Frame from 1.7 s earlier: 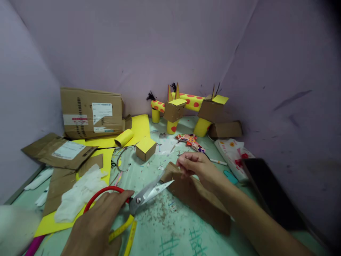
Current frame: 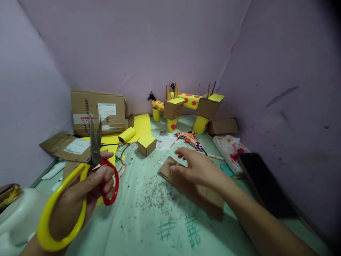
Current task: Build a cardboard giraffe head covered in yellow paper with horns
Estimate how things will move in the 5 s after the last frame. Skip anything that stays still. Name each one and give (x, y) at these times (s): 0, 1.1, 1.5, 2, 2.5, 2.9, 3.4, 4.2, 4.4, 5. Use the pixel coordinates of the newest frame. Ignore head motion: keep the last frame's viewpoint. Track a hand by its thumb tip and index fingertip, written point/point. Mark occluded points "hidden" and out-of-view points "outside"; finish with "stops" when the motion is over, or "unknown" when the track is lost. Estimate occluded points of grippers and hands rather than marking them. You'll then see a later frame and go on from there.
scissors with red and yellow handles: (95, 159) (133, 177) (128, 183) stops
long brown cardboard strip: (194, 191) (189, 199) (190, 198) (191, 198) (192, 198) (190, 198) (187, 204) (182, 207) (183, 207) (185, 205)
small cardboard triangle: hidden (163, 198) (163, 198) (163, 198) (163, 195) (159, 187) (159, 188) (155, 185) (156, 185) (162, 183)
left hand: (109, 168)/(118, 161) (132, 185)/(132, 174) (124, 189)/(124, 177) (159, 198)/(163, 191) (164, 200)/(165, 200) (156, 190)/(158, 196) (158, 190)/(155, 190) (158, 187)/(155, 187) (158, 188)/(156, 187) (162, 198)/(168, 181)
right hand: (171, 173)/(173, 161) (169, 182)/(170, 184) (170, 184)/(169, 184) (170, 183)/(169, 182) (170, 183)/(168, 183) (169, 183)/(170, 183) (161, 184)/(165, 187) (161, 182)/(162, 184) (160, 183)/(161, 182) (163, 182)/(167, 178)

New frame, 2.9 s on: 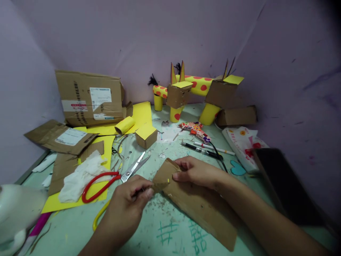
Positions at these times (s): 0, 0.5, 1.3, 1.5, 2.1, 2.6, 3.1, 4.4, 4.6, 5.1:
long brown cardboard strip: (196, 201) (193, 210) (188, 213) (189, 213) (192, 210) (191, 210) (189, 214) stops
left hand: (156, 190)/(157, 196) (158, 189)/(155, 189) (158, 187)/(155, 186) (158, 187)/(156, 186) (162, 202)/(170, 180) (166, 196)/(170, 183) (163, 189)/(163, 184) (164, 191)/(159, 191) stops
right hand: (172, 182)/(172, 181) (161, 183)/(167, 186) (162, 182)/(163, 182) (161, 182)/(162, 181) (165, 181)/(169, 175) (162, 183)/(168, 175) (160, 183)/(166, 178) (162, 188)/(167, 180) stops

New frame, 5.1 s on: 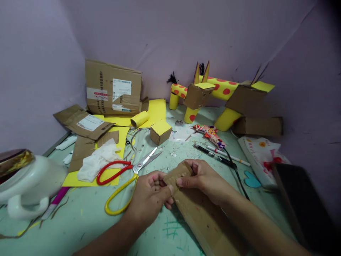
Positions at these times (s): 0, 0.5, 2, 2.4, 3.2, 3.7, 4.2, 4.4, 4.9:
long brown cardboard strip: (201, 213) (199, 211) (198, 208) (206, 209) (207, 208) (202, 205) (196, 203) (198, 205) (199, 210)
small cardboard triangle: (172, 181) (171, 182) (170, 181) (179, 175) (178, 177) (175, 179) (172, 179) (172, 180) (171, 185)
left hand: (177, 187)/(172, 185) (175, 187)/(173, 187) (174, 186)/(171, 190) (160, 172)/(155, 160) unknown
right hand: (177, 184)/(180, 177) (175, 182)/(178, 178) (175, 184)/(178, 179) (182, 177)/(181, 172) (182, 179)/(181, 173) (180, 179)/(179, 174) (176, 181)/(177, 177) (176, 182)/(177, 178) (173, 188)/(174, 181)

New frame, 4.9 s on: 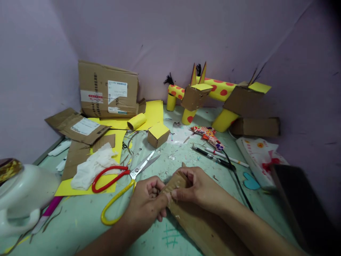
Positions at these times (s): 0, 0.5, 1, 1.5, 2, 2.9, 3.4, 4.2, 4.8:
long brown cardboard strip: (199, 218) (192, 166) (204, 183) (233, 173) (212, 176) (191, 170) (193, 171) stops
small cardboard triangle: (170, 191) (142, 163) (158, 175) (188, 163) (170, 176) (156, 174) (157, 175) stops
left hand: (174, 195)/(165, 197) (148, 171)/(141, 175) (160, 185)/(153, 192) (135, 187)/(138, 179) (169, 189)/(163, 188) (162, 181)/(156, 182) (162, 181)/(154, 183) (162, 183)/(155, 184) (162, 184)/(155, 183)
right hand: (172, 195)/(172, 187) (156, 219)/(151, 203) (160, 181)/(162, 203) (189, 164)/(191, 164) (175, 176)/(170, 177) (177, 173)/(172, 168) (169, 186)/(165, 181) (169, 187)/(166, 184) (168, 186)/(166, 186)

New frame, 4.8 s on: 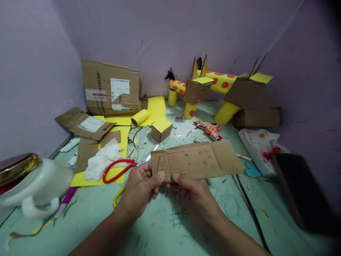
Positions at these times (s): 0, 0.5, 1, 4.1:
scissors with red and yellow handles: (139, 166) (139, 166) (139, 166) (177, 175)
left hand: (168, 172)/(161, 173) (170, 174)/(163, 174) (171, 176)/(164, 175) (168, 189)/(177, 174)
right hand: (173, 174)/(171, 174) (171, 177)/(167, 172) (168, 179)/(169, 173) unknown

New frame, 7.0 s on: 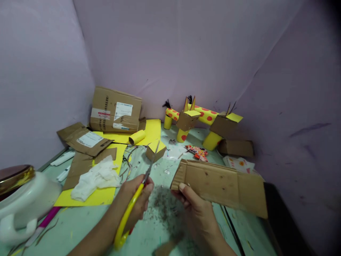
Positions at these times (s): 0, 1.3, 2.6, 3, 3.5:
scissors with red and yellow handles: (145, 179) (134, 169) (130, 180) (131, 180) (139, 177)
long brown cardboard strip: hidden (172, 171) (166, 158) (165, 158) (192, 146)
small cardboard triangle: hidden (158, 197) (163, 192) (165, 193) (185, 177)
left hand: (155, 183)/(153, 193) (156, 187)/(144, 173) (158, 189)/(142, 178) (160, 190)/(144, 181) (151, 181)/(149, 181)

